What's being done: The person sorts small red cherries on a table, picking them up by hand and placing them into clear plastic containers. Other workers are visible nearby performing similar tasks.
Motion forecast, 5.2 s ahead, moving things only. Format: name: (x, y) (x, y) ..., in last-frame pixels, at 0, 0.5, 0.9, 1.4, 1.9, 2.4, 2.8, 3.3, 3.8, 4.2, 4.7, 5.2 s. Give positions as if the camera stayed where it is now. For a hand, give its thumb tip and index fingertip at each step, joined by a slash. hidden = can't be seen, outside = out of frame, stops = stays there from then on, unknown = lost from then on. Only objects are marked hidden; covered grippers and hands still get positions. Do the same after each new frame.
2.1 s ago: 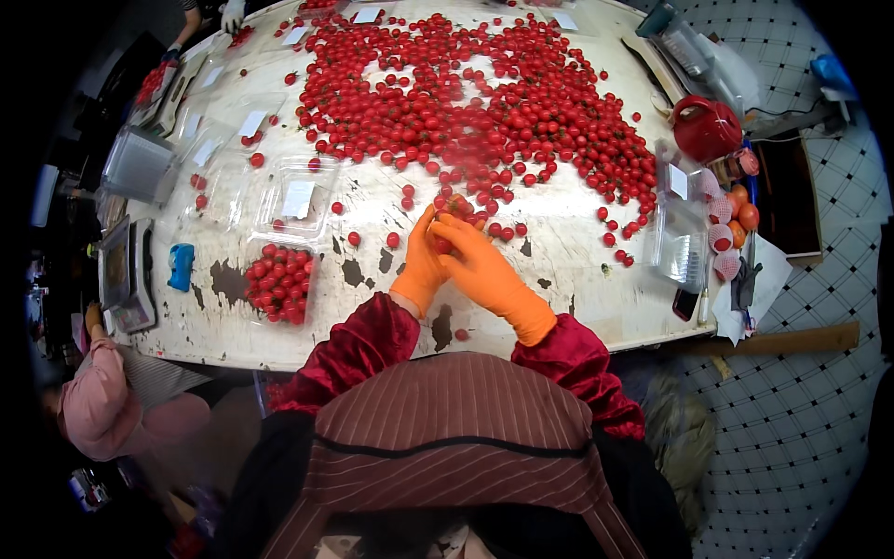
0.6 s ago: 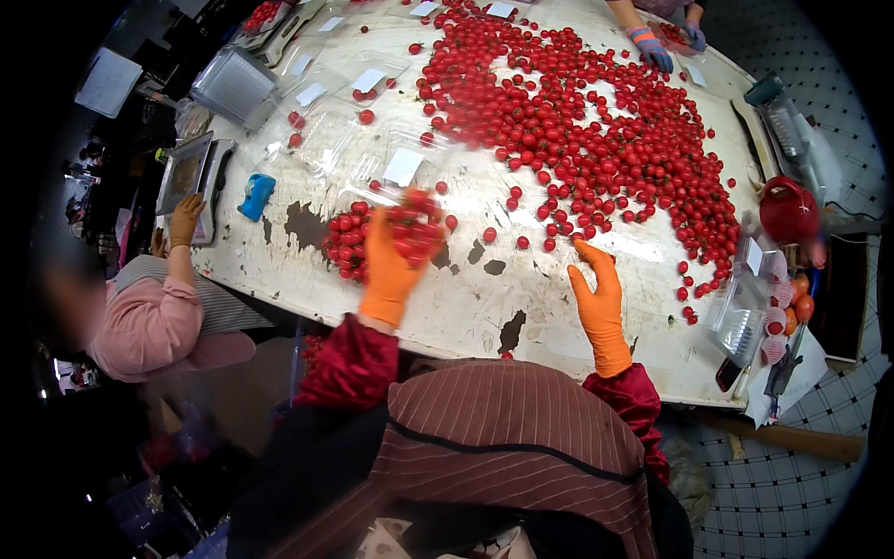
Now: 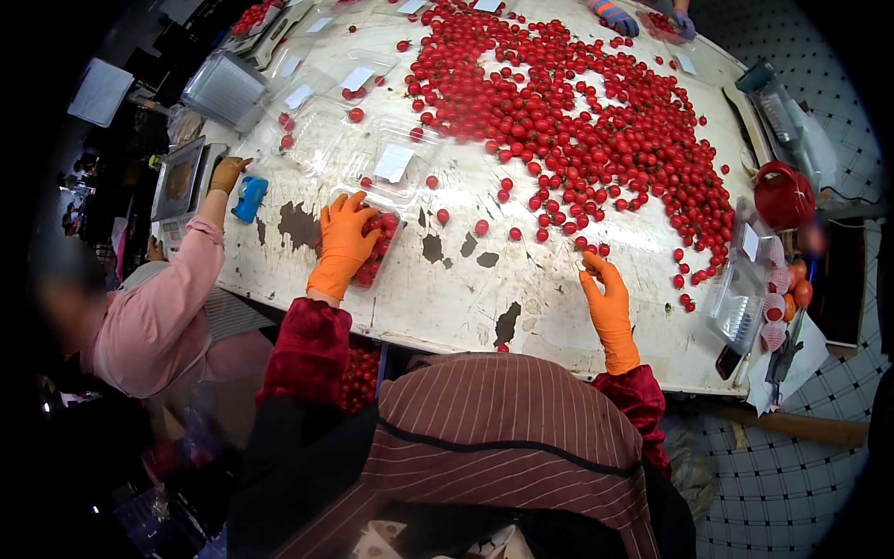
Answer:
handful of red cherries: hidden hidden hidden (538, 233) (530, 225) (510, 220) (487, 215) (353, 232) hidden hidden hidden hidden
left hand: (375, 232)/(371, 210) (373, 223)/(370, 216) (404, 209)/(402, 206) (448, 256)/(448, 212) (524, 242)/(529, 200) (497, 197)/(521, 193) (457, 195)/(492, 178) (326, 207)/(320, 188) (385, 245)/(368, 210) (397, 250)/(373, 215) (392, 248)/(361, 223) (396, 247)/(366, 232)
right hand: (582, 276)/(587, 255) (581, 275)/(587, 258) (614, 269)/(631, 250) (582, 269)/(605, 237) (532, 248)/(538, 209) (518, 234)/(513, 195) (569, 222)/(574, 196) (578, 253)/(578, 234) (532, 304)/(527, 274) (521, 340)/(502, 328) (490, 303)/(484, 289) (390, 239)/(366, 224)

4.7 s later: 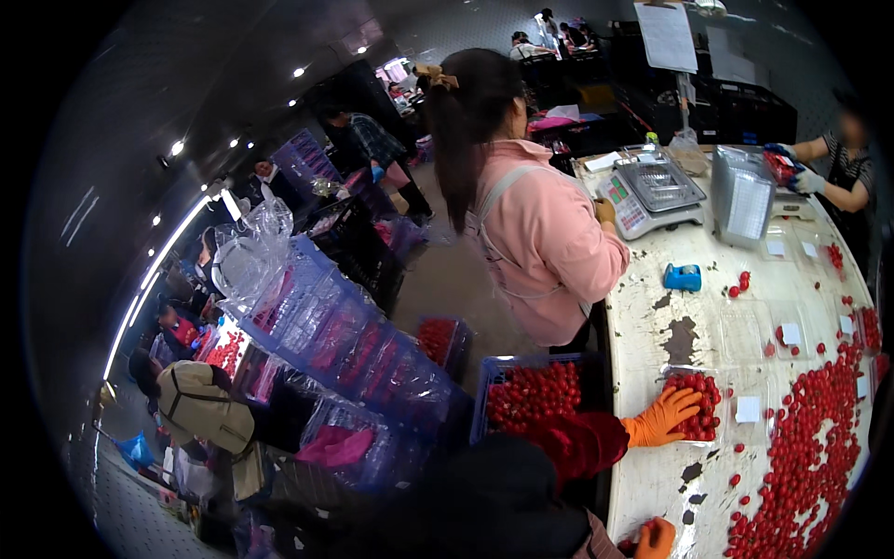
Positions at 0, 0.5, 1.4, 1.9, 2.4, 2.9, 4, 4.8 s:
left hand: (681, 436)/(699, 405) (687, 443)/(697, 415) (699, 520)/(725, 510) (723, 436)/(742, 408) (714, 525)/(754, 501) (710, 540)/(759, 516) (711, 506)/(747, 484) (721, 519)/(745, 499)
right hand: (646, 530)/(656, 521) (693, 435)/(702, 412) unknown

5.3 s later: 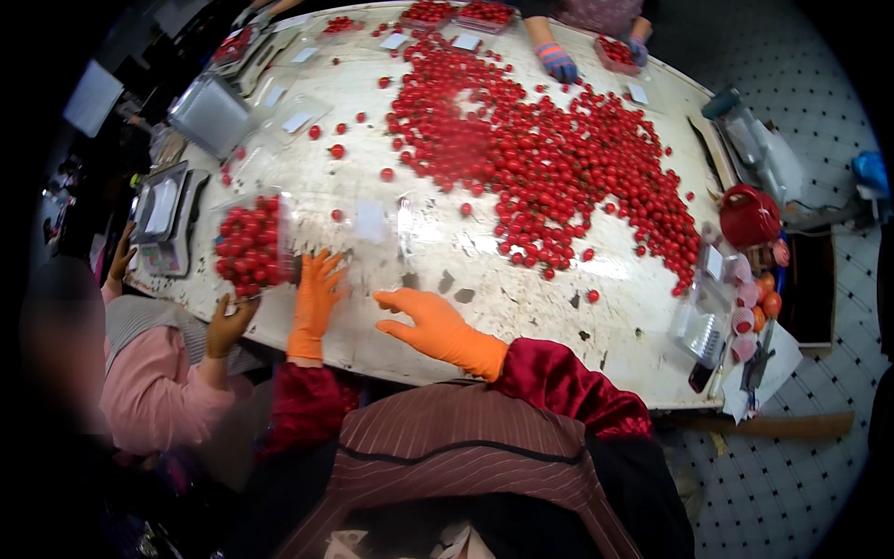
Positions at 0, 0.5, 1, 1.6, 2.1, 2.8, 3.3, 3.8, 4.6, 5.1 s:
clear plastic clamshell container with white label: (358, 254) (337, 270) (343, 262) stops
handful of red cherries: hidden hidden hidden hidden hidden hidden (503, 300) (503, 300) (491, 279) (496, 285)
left hand: (309, 260)/(329, 253) (299, 251)/(290, 240) (480, 242)/(486, 224) (496, 293)/(507, 257) (520, 238)/(532, 204) (492, 351)/(503, 303) (470, 369)/(474, 299) (478, 386)/(492, 333) (480, 250)/(511, 251) (484, 256)/(521, 254)
right hand: (384, 320)/(380, 294) (516, 278)/(524, 252) (525, 241)/(530, 228) (519, 284)/(525, 258) (519, 243)/(534, 209) (497, 333)/(509, 291) (537, 345)/(553, 304) (497, 375)/(498, 329) (500, 294)/(487, 265) (524, 285)/(514, 267)

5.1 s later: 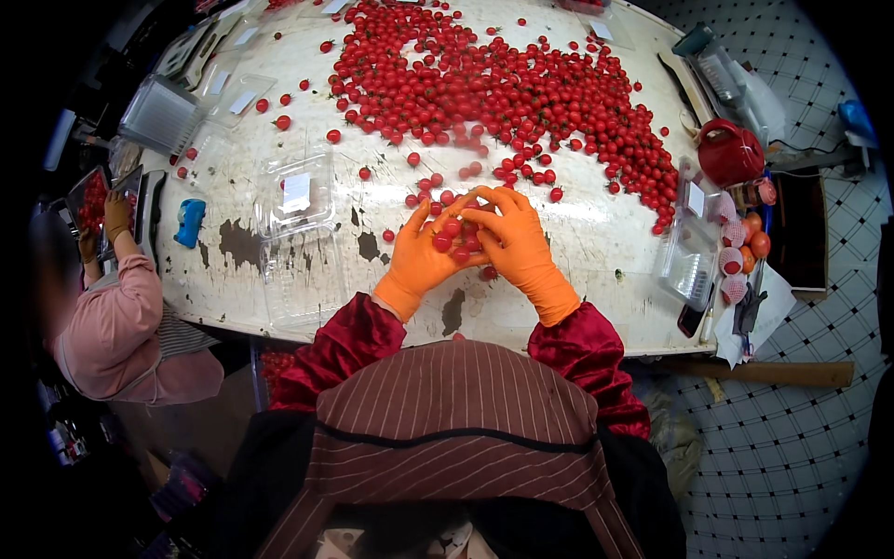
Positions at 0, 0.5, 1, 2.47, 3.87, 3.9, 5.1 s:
handful of red cherries: (457, 235) (456, 231) (356, 236) (310, 285) stops
handful of red cherries: hidden hidden (401, 242) (401, 242) (467, 226) (466, 222) (442, 205)
left hand: (435, 203)/(479, 198) (413, 203)/(460, 196) (297, 226)/(344, 195) (339, 290)/(338, 274) (463, 244)/(468, 206) (463, 241)/(469, 204) (409, 184)/(448, 157)
right hand: (485, 230)/(471, 212) (475, 233)/(472, 206) (429, 262)/(423, 250) (357, 303)/(342, 273) (468, 247)/(467, 206) (468, 243)/(466, 203) (474, 228)/(483, 199)

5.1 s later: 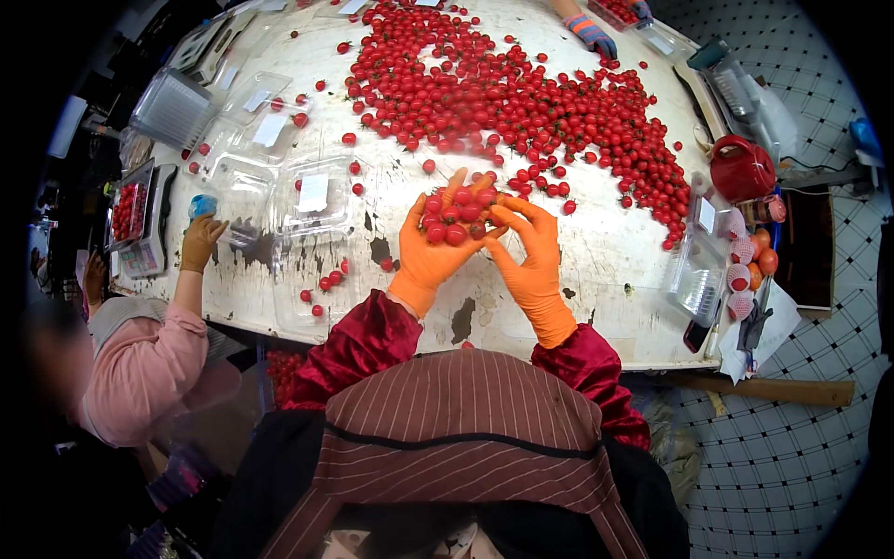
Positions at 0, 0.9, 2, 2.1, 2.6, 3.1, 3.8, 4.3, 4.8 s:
handful of red cherries: (458, 215) (367, 251) (314, 235) stops
handful of red cherries: hidden (476, 198) (476, 198) (476, 198) (479, 205) (468, 189) (470, 187) (471, 209) (469, 219)
left hand: (424, 193)/(464, 167) (332, 241)/(359, 212) (422, 240)/(410, 184) (440, 234)/(430, 176) (481, 225)/(483, 180) (457, 165)/(479, 169) (441, 167)/(473, 143) (463, 191)/(492, 167) (444, 193)/(483, 173)
right hand: (489, 240)/(498, 211) (485, 239)/(486, 215) (554, 223)/(566, 184) (532, 224)/(539, 180) (480, 218)/(481, 179) (479, 195)/(467, 169) (531, 223)/(529, 204) (486, 217)/(498, 194) (495, 207)/(501, 184)

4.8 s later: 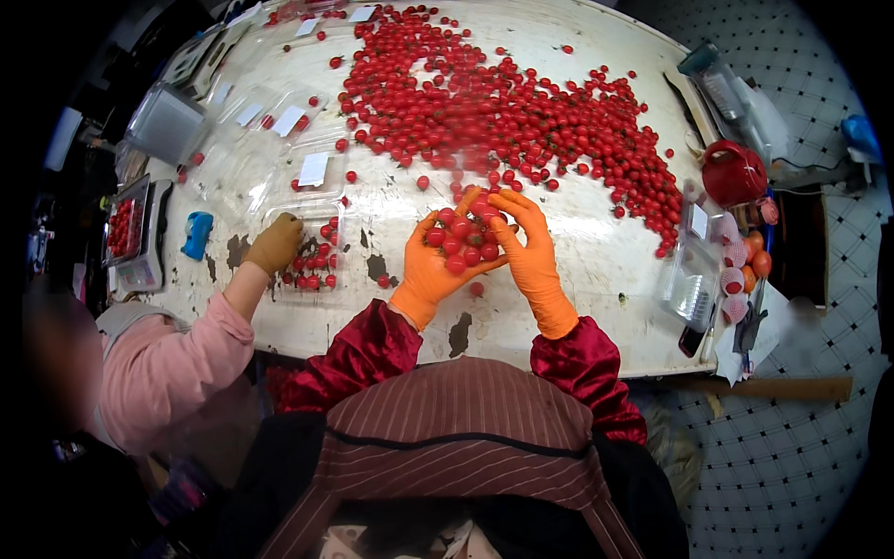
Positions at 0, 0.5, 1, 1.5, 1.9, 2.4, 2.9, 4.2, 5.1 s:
handful of red cherries: (465, 236) (314, 261) (302, 249) (302, 249) (302, 249) hidden hidden hidden hidden
left hand: (440, 211)/(478, 190) (277, 256)/(300, 223) (351, 262)/(341, 234) (417, 274)/(420, 255) (397, 262)/(411, 255) (315, 250)/(314, 236) (367, 221)/(370, 199) (483, 208)/(475, 164) (473, 256)/(479, 216)
right hand: (490, 225)/(496, 201) (495, 232)/(487, 222) (484, 264)/(489, 237) (472, 296)/(467, 278) (416, 283)/(411, 251) (620, 238)/(646, 231) (660, 229)/(681, 227) (589, 177)/(616, 167) (480, 251)/(492, 215)

